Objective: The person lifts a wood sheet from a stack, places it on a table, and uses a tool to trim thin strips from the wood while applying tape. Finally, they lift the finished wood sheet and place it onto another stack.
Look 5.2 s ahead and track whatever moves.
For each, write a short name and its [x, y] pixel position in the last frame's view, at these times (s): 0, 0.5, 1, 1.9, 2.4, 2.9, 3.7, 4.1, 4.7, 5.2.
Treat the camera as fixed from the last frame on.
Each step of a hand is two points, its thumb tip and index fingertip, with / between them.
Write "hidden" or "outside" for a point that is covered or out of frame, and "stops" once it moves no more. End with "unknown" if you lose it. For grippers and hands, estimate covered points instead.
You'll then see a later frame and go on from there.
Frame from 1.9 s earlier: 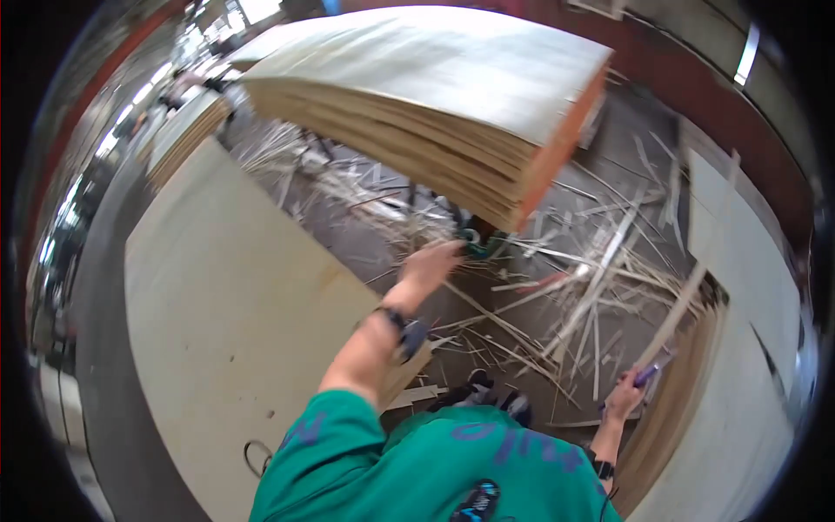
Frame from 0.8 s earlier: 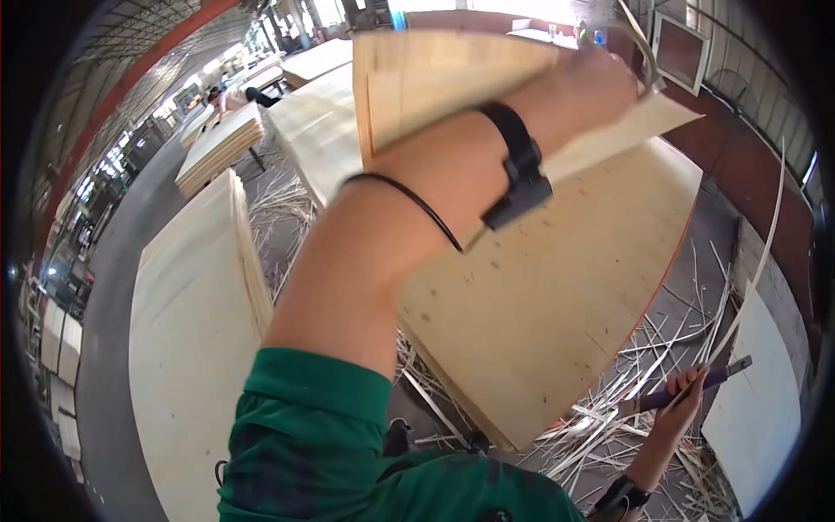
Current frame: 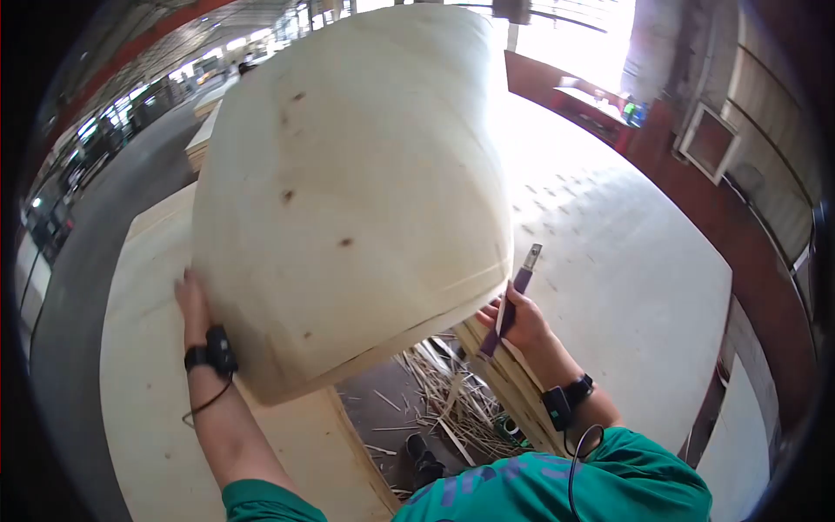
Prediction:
large pale wood veneer sheet: [359, 189] [243, 298] [189, 451] [204, 426] [206, 405] [229, 473] [281, 481] [235, 381] stops
purple-handled trimming knife: [510, 303] [471, 325] [367, 437] [362, 439] [344, 405] [348, 395] [355, 387] [303, 403] [294, 417] [336, 436]
bunch of long thin wood strips: [504, 281] [450, 222] [281, 347] [290, 385] [276, 350] [281, 352] [288, 363] [253, 419] [257, 428] [274, 429]
left hand: [194, 267]/[195, 271] outside/[286, 520] outside outside outside outside outside outside [315, 508]/[301, 503] [311, 512]/[298, 506]
right hand: [512, 286]/[501, 289] [452, 316]/[450, 318] [350, 444]/[353, 443] [346, 446]/[360, 446] [325, 408]/[338, 406] [330, 402]/[336, 400] [350, 402]/[355, 397] [303, 418]/[305, 408] [296, 424]/[296, 419] [345, 436]/[338, 429]

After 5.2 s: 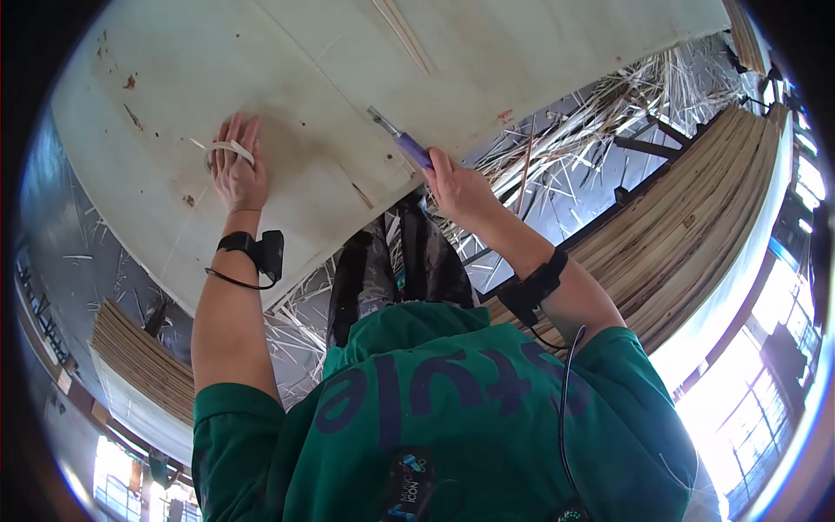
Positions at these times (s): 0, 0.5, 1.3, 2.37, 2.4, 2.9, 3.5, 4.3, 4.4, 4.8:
purple-handled trimming knife: [420, 155] [426, 172] [428, 158] [448, 56] [467, 59] [680, 71] hidden hidden hidden outside
thin roll of tape: [230, 157] [228, 157] [229, 164] [273, 111] [286, 96] [407, 26] outside outside outside outside
bunch of long thin wood strips: [395, 22] [395, 22] [395, 22] outside outside outside outside stops
left hand: [255, 141]/[258, 116] [253, 141]/[255, 116] [252, 149]/[252, 125] [304, 102]/[302, 79] [318, 88]/[317, 64] [427, 16]/outside outside stops
right hand: [425, 173]/[434, 157] [434, 192]/[442, 177] [422, 181]/[432, 164] [452, 69]/[453, 64] [471, 72]/[473, 67] [678, 71]/[679, 74] outside unknown

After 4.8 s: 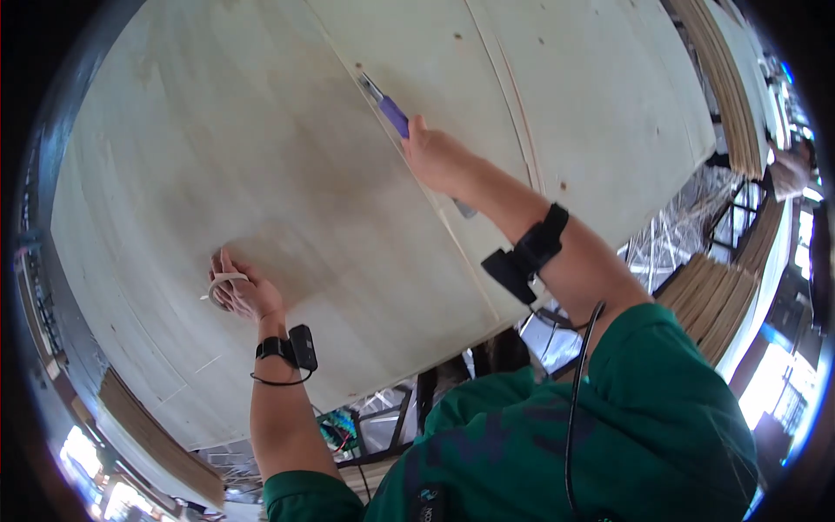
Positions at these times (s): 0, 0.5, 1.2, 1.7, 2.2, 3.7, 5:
purple-handled trimming knife: [404, 128] [443, 189] [489, 272] [547, 331] [362, 249] [470, 32] [615, 226]
thin roll of tape: [228, 288] [226, 284] [221, 277] [221, 283] [228, 294] [238, 292] [406, 219]
left hand: [240, 261]/[226, 248] [238, 255]/[225, 243] [233, 253]/[221, 240] [235, 260]/[223, 243] [242, 267]/[228, 253] [252, 272]/[240, 254] [469, 228]/[432, 180]
right hand: [404, 143]/[421, 139] [445, 206]/[461, 205] [491, 290]/[503, 283] [542, 341]/[546, 326] [370, 239]/[374, 232] [441, 52]/[460, 68] [605, 233]/[610, 225]

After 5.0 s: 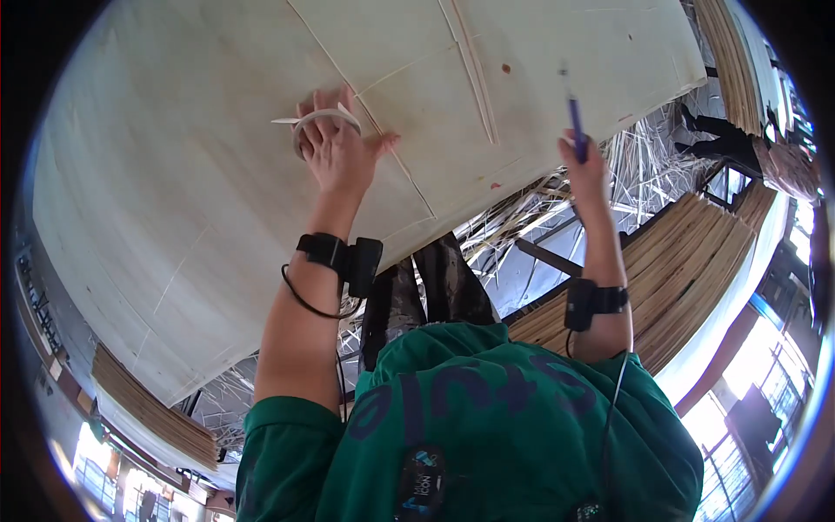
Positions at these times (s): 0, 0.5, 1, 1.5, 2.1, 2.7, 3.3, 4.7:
purple-handled trimming knife: [578, 137] [439, 80] [401, 43] [458, 84] [477, 89] [390, 67] [355, 61] [463, 163]
thin roll of tape: [325, 129] [299, 188] [263, 208] [303, 181] [403, 230] [224, 167] [210, 163] [271, 62]
left hand: [397, 135]/[350, 86] [341, 170]/[323, 142] [287, 186]/[282, 166] [335, 163]/[334, 142] [442, 247]/[430, 245] [267, 154]/[261, 138] [237, 138]/[231, 120] [314, 73]/[299, 46]
right hand: [565, 142]/[573, 137] [430, 63]/[432, 71] [386, 27]/[404, 31] [438, 66]/[452, 76] [452, 76]/[470, 80] [397, 73]/[401, 53] [357, 76]/[373, 72] [452, 167]/[465, 153]

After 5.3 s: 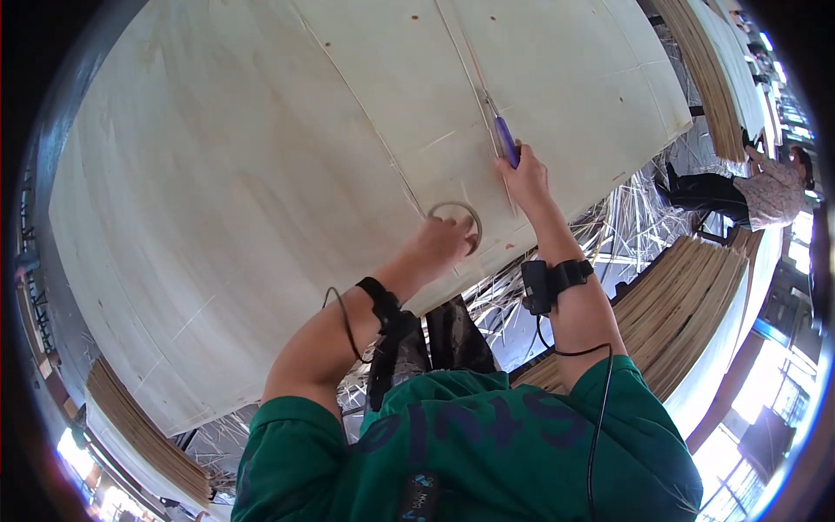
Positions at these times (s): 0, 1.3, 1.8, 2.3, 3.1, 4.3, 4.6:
purple-handled trimming knife: [510, 150] [640, 91] outside outside outside [603, 13] [609, 29]
thin roll of tape: [454, 227] [495, 47] [504, 4] [514, 11] [512, 6] [505, 1] [498, 6]
left hand: [467, 257]/[461, 252] [511, 42]/[498, 26] [510, 1]/outside [515, 10]/outside [513, 7]/outside outside [507, 8]/outside
right hand: [499, 157]/[514, 152] [640, 97]/[639, 92] outside outside outside [606, 18]/[608, 21] [615, 36]/[617, 38]

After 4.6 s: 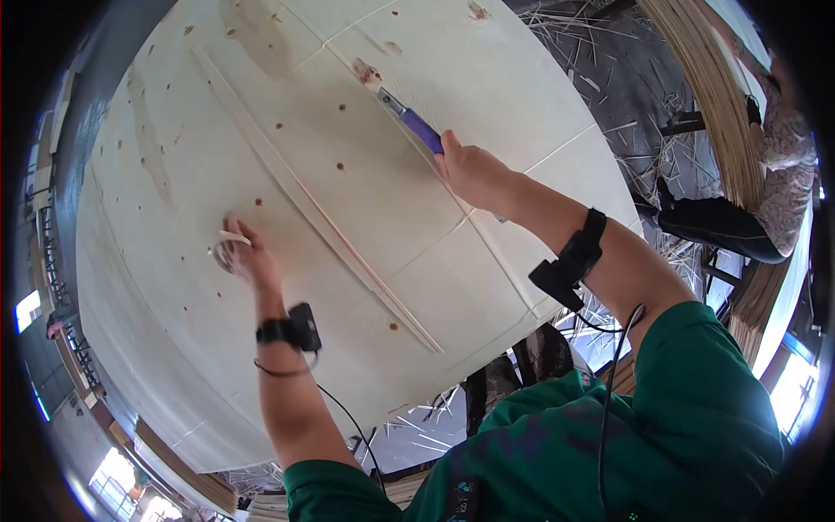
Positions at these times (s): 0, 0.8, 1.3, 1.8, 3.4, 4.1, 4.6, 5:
purple-handled trimming knife: [431, 140] [513, 249] [546, 315] [579, 349] [604, 213] [428, 297] [426, 306] [480, 222]
thin roll of tape: [231, 248] [277, 291] [269, 284] [277, 309] [281, 319] [285, 328] [283, 330] [285, 323]
left hand: [249, 228]/[239, 216] [292, 270]/[279, 253] [284, 264]/[272, 247] [287, 288]/[278, 269] [295, 300]/[285, 284] stops
right hand: [440, 154]/[454, 149] [519, 272]/[531, 263] [549, 335]/[560, 325] [577, 360]/[583, 346] [571, 212]/[573, 219] [423, 297]/[434, 294] [436, 310]/[436, 300] [478, 228]/[487, 221]

